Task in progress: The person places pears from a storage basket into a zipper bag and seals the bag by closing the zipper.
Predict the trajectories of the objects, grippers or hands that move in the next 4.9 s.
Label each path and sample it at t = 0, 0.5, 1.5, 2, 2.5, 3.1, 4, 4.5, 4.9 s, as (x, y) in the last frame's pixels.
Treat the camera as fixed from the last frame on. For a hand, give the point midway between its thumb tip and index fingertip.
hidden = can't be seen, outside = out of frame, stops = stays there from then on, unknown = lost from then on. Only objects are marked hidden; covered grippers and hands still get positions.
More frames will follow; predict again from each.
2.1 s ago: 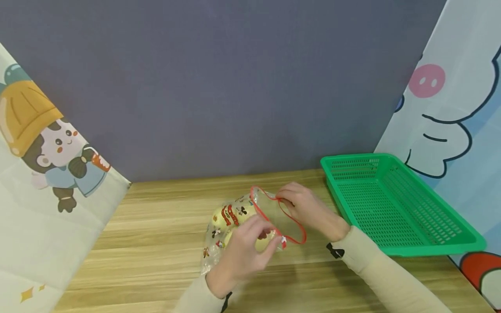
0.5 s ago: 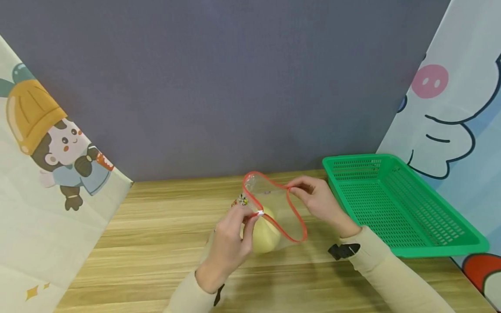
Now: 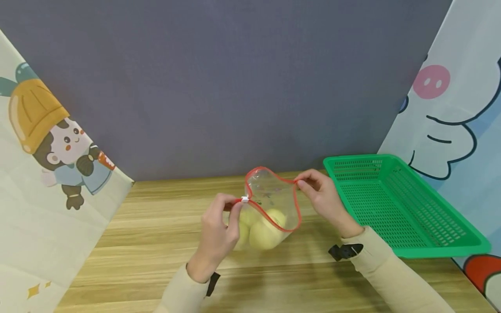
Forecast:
left hand: (244, 203) (229, 196) (214, 184) (213, 180) (215, 178) (217, 176) (221, 172) stops
right hand: (300, 182) (309, 177) (324, 175) (328, 174) (329, 171) (326, 168) (299, 159) (267, 157) (243, 163)

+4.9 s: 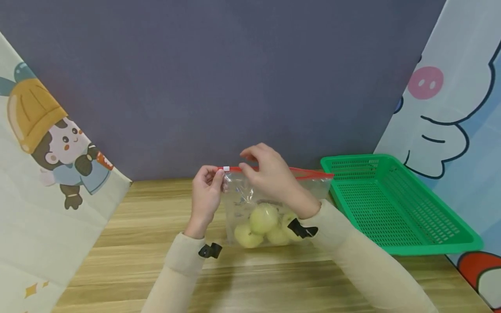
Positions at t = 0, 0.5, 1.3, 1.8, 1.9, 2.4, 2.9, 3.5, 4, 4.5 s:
right hand: (241, 162) (229, 167) (226, 174) (229, 175) (230, 175) (235, 176) (238, 175) (243, 176) (246, 176) (251, 176)

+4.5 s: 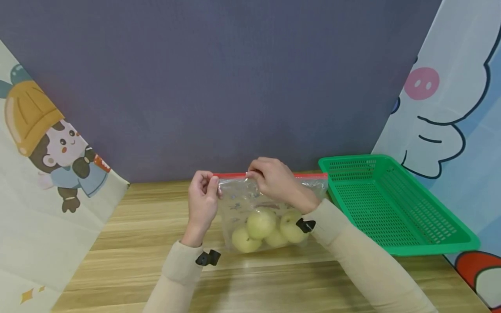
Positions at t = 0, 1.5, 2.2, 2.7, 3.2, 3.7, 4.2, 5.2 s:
right hand: (248, 177) (266, 177) (273, 176) (279, 175) (284, 175) (287, 175) (292, 175) (305, 174)

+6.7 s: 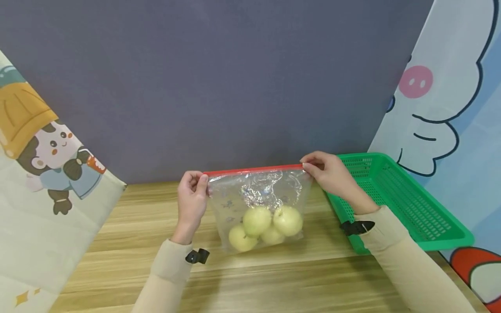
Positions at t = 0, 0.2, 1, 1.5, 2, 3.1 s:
clear zipper bag of pears: (261, 208) (260, 207) (258, 184) (260, 191) (261, 215) (264, 233)
left hand: (207, 177) (207, 175) (211, 156) (212, 169) (217, 199) (235, 236)
right hand: (305, 166) (301, 167) (300, 150) (306, 167) (304, 205) (291, 233)

